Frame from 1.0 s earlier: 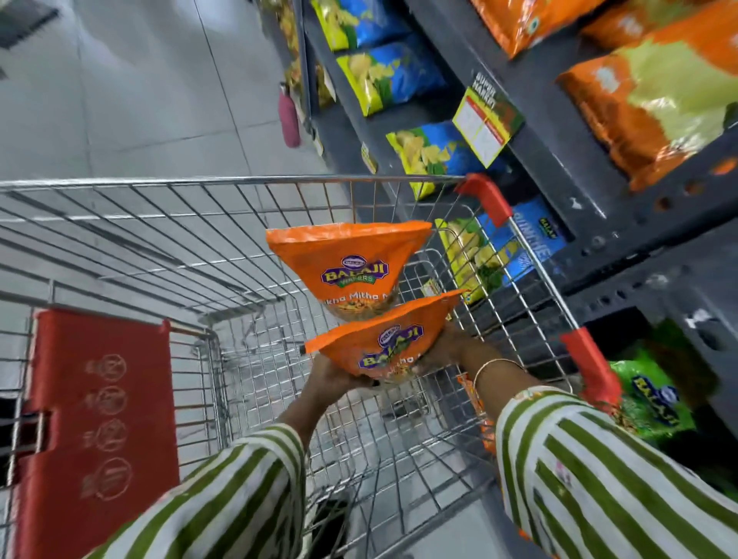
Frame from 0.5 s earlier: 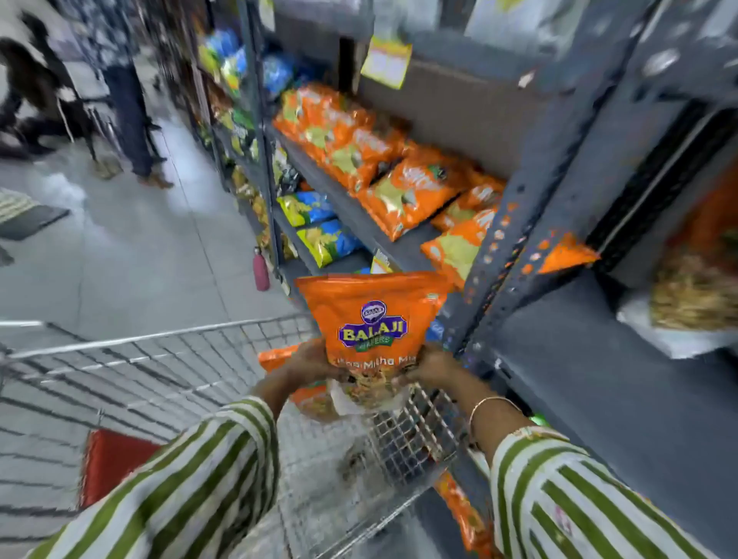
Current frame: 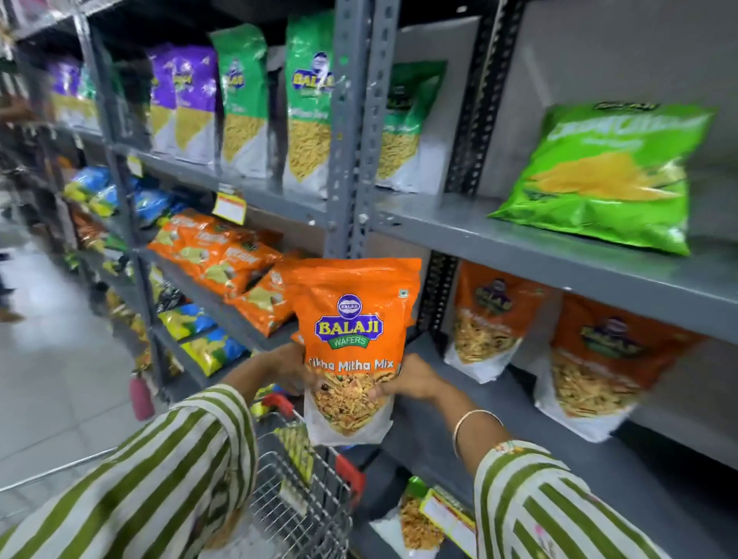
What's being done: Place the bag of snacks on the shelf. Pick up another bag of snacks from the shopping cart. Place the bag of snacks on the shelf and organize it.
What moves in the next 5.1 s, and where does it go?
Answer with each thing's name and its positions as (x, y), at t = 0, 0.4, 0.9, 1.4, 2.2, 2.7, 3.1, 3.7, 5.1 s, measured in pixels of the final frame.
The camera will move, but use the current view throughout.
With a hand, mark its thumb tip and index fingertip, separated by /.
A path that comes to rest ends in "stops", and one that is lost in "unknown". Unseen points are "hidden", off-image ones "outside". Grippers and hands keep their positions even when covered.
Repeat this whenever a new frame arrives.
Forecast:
orange Balaji Tikha Mitha Mix snack bag: (349, 349) (437, 351) (452, 348) (470, 357) stops
orange Balaji Tikha Mitha Mix snack bag: (158, 466) (158, 466) (158, 466) (158, 466) (158, 466) (173, 465) (193, 433) (393, 428) (598, 413)
left hand: (325, 389)/(324, 372) (401, 385)/(396, 365) (420, 378)/(417, 356) (371, 403)/(373, 403) (183, 549)/(162, 521) (200, 545)/(190, 529) (210, 502)/(204, 479) (342, 456)/(345, 429) (539, 463)/(510, 417)
right hand: (376, 402)/(375, 371) (438, 401)/(446, 373) (451, 395)/(460, 375) (431, 422)/(452, 437) (231, 514)/(244, 474) (231, 525)/(242, 498) (247, 492)/(257, 462) (398, 468)/(401, 430) (589, 474)/(622, 441)

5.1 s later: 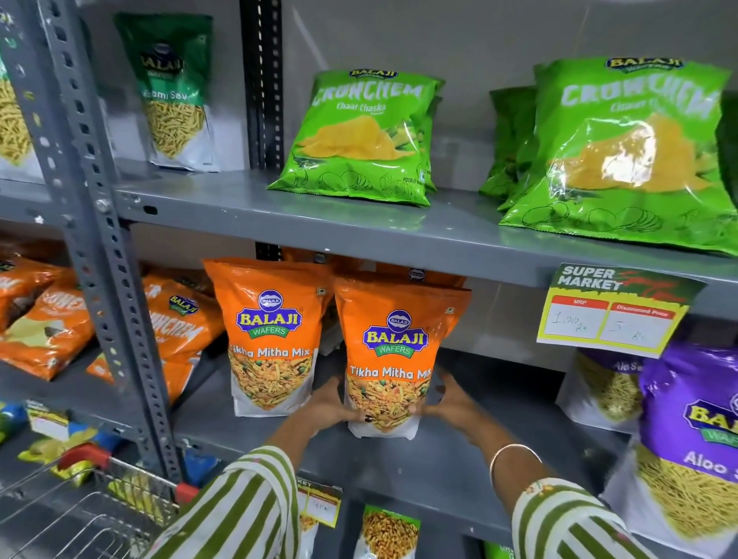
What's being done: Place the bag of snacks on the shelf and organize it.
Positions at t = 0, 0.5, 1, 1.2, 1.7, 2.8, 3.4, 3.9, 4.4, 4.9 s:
orange Balaji Tikha Mitha Mix snack bag: (271, 337) (271, 337) (271, 337) (271, 337) (271, 337) (261, 335) (248, 339) (241, 343) (253, 337) (243, 338)
orange Balaji Tikha Mitha Mix snack bag: (392, 355) (391, 366) (385, 381) (386, 379) (386, 375) (387, 366) stops
left hand: (368, 412)/(344, 380) (374, 432)/(358, 401) (348, 324)/(346, 319) (353, 320)/(349, 316) (359, 416)/(348, 395) (254, 375)/(233, 360) (234, 380)/(229, 363) (212, 291)/(209, 289) (235, 366)/(227, 356) (250, 384)/(209, 358)
right hand: (404, 406)/(429, 369) (389, 432)/(411, 400) (435, 341)/(439, 335) (440, 340)/(449, 334) (383, 439)/(404, 409) (271, 400)/(316, 374) (244, 402)/(291, 385) (280, 301)/(306, 301) (244, 398)/(276, 377) (275, 436)/(299, 436)

